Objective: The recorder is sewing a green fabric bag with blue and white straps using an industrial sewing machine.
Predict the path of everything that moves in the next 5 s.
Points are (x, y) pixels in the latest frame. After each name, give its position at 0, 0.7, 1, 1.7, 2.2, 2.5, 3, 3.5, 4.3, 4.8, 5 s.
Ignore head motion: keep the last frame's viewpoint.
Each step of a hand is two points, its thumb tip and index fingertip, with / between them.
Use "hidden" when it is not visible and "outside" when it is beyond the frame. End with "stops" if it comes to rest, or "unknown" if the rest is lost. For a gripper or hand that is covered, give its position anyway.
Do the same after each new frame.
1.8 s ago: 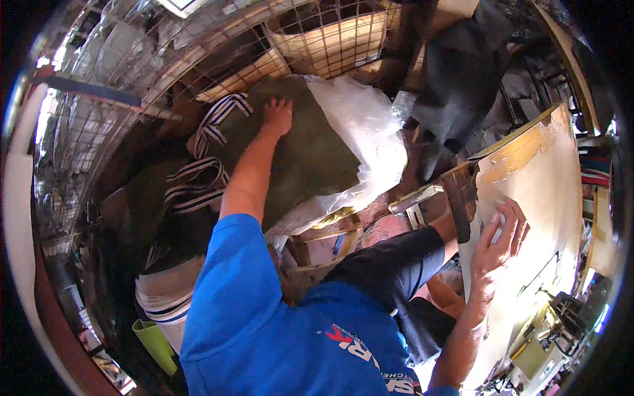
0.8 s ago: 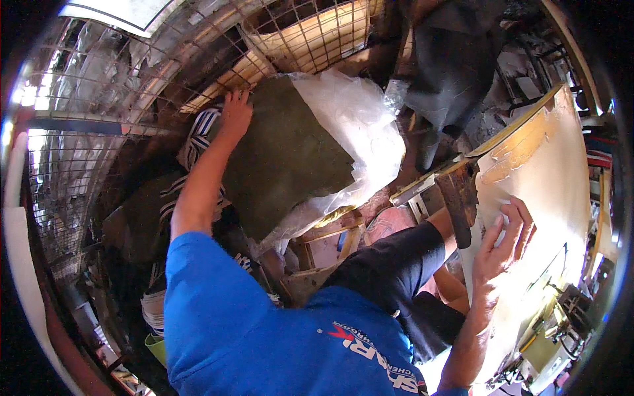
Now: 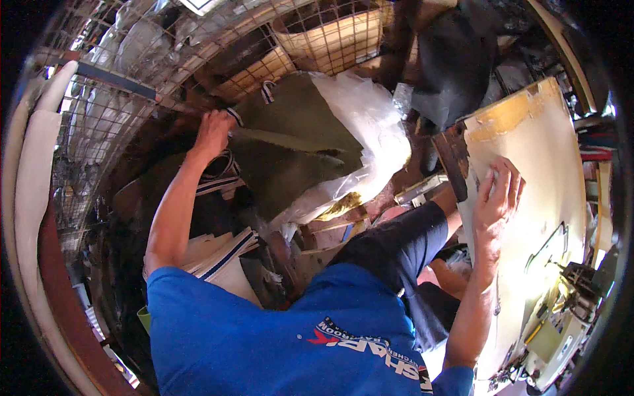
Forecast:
green fabric bag with blue and white straps: (282, 147) (286, 134) (286, 137) (211, 117) (286, 145) (296, 145) (300, 149) (298, 151) (304, 147) (303, 150) (298, 153)
left hand: (223, 133)/(232, 126) (317, 154)/(309, 128) (330, 165)/(330, 144) (178, 106)/(170, 94) (326, 174)/(326, 160) (312, 152)/(305, 146) (273, 103)/(257, 102) (267, 152)/(251, 149) (284, 101)/(268, 95) (272, 120)/(259, 117) (268, 151)/(257, 142)

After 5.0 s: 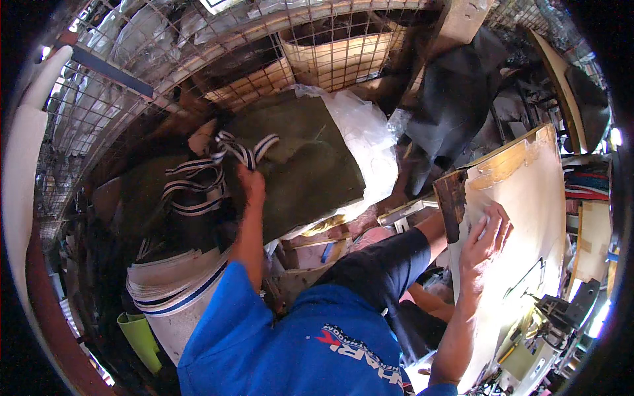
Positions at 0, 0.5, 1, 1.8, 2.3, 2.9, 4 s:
green fabric bag with blue and white straps: (292, 168) (287, 175) (291, 173) (292, 171) (283, 158) (207, 131) (164, 179)
left hand: (262, 163)/(251, 152) (254, 196)/(251, 187) (270, 181)/(251, 179) (267, 188)/(273, 184) (254, 150)/(241, 145) (125, 102)/(128, 91) (121, 162)/(119, 161)

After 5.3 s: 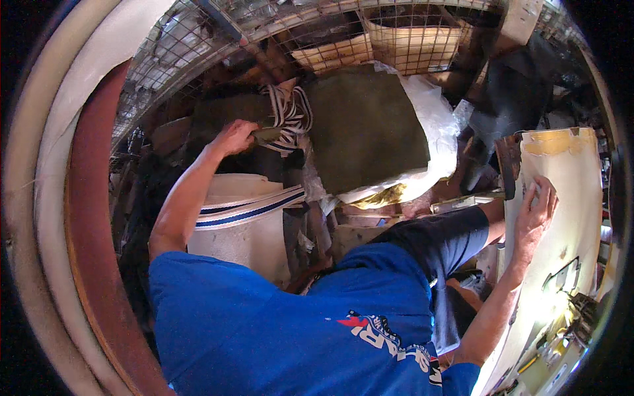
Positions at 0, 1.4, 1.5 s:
left hand: (250, 133)/(254, 123) (262, 144)/(258, 134) (264, 154)/(263, 143)

